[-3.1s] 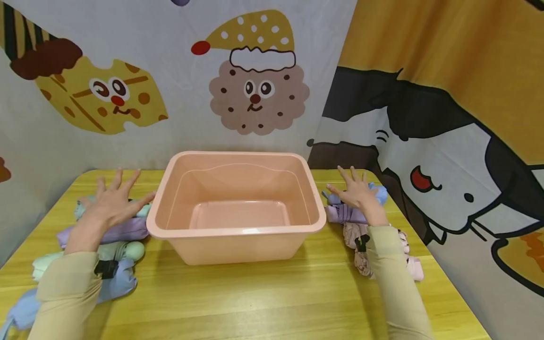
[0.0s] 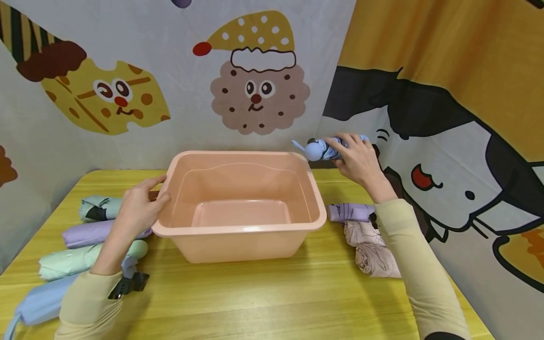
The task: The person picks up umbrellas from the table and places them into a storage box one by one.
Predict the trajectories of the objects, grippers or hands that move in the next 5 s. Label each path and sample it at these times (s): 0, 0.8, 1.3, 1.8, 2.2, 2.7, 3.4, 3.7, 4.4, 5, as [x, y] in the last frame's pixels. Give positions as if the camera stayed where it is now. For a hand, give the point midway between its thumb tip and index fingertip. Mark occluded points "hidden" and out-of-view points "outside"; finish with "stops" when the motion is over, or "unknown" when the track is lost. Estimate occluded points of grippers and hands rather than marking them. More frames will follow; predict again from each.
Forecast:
light blue folded umbrella with round handle: [333, 148] [290, 139] [250, 145] [221, 165] [209, 182] [205, 197] [210, 204] [215, 212] [226, 213] [226, 213]
right hand: [332, 148] [287, 138] [250, 144] [219, 166] [205, 189] [204, 203] [208, 208] [211, 215] [210, 209] [229, 184]

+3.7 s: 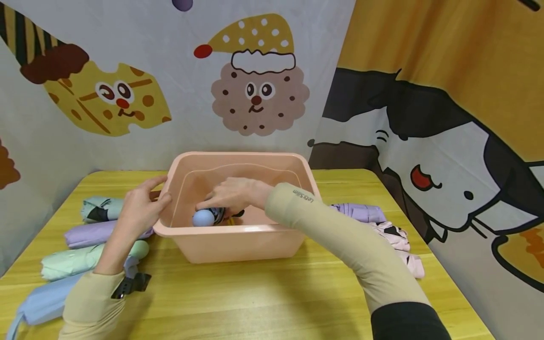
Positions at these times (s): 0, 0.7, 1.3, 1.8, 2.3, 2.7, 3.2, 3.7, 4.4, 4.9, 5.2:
purple folded umbrella: [359, 213] [359, 213] [359, 213] [359, 213] [359, 213] [342, 214] [348, 214] [347, 206] [351, 199] [343, 187] [340, 179]
right hand: [211, 216] [210, 209] [229, 185] [287, 163] [329, 192] [334, 213] [336, 214] [331, 202] [344, 191] [338, 181] [339, 174]

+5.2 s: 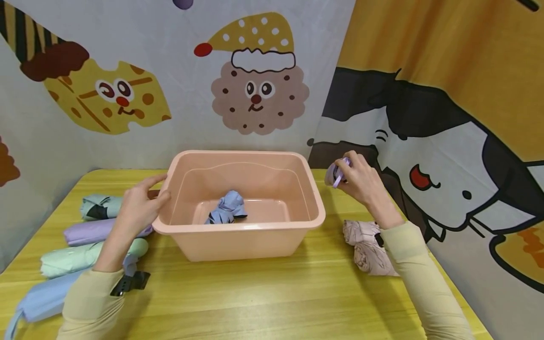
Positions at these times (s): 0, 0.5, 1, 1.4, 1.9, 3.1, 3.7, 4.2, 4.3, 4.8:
purple folded umbrella: [338, 174] [331, 155] [312, 143] [283, 141] [250, 153] [207, 191] [212, 199] [213, 200] stops
right hand: [338, 173] [333, 157] [310, 142] [281, 141] [245, 156] [206, 194] [223, 196] [228, 200] [229, 202] [243, 184]

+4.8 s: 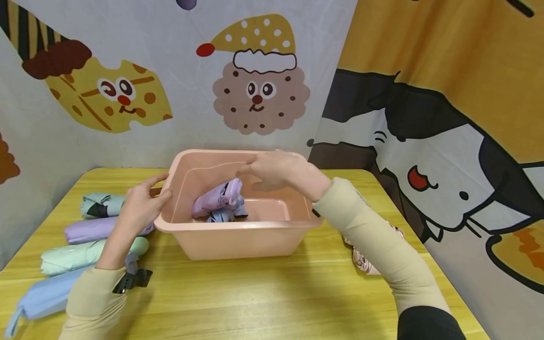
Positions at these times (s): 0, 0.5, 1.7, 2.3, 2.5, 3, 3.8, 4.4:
pink folded umbrella with black patches: [349, 238] [349, 238] [364, 225] [360, 216] [358, 204] [349, 175] [322, 157] [285, 148]
right hand: [244, 184] [306, 169] [351, 221] [355, 213] [353, 202] [348, 176] [319, 155] [282, 147]

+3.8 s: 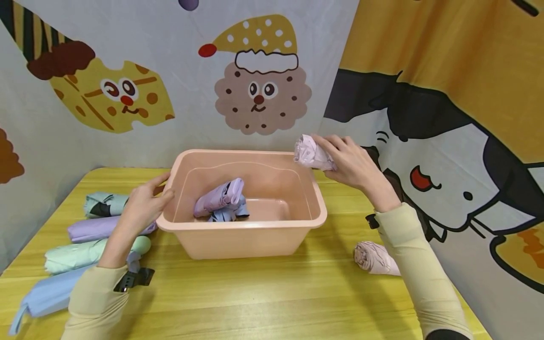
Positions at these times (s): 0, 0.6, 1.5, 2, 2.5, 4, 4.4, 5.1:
pink folded umbrella with black patches: [323, 156] [286, 147] [249, 152] [225, 168] [218, 188] [221, 195] [220, 196] [216, 197]
right hand: [321, 154] [283, 147] [249, 152] [224, 169] [214, 189] [218, 198] stops

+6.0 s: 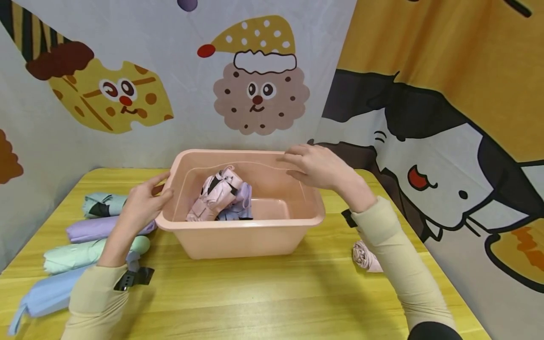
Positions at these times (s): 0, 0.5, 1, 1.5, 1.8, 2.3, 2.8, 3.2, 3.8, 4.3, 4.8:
plain pale pink folded umbrella: [368, 258] [368, 258] [368, 258] [380, 257] [377, 253] [359, 239] [348, 220] [347, 205] [345, 182] [322, 168] [288, 159]
right hand: [284, 168] [333, 193] [354, 245] [367, 261] [366, 257] [347, 238] [336, 220] [340, 205] [337, 183] [311, 169] [277, 163]

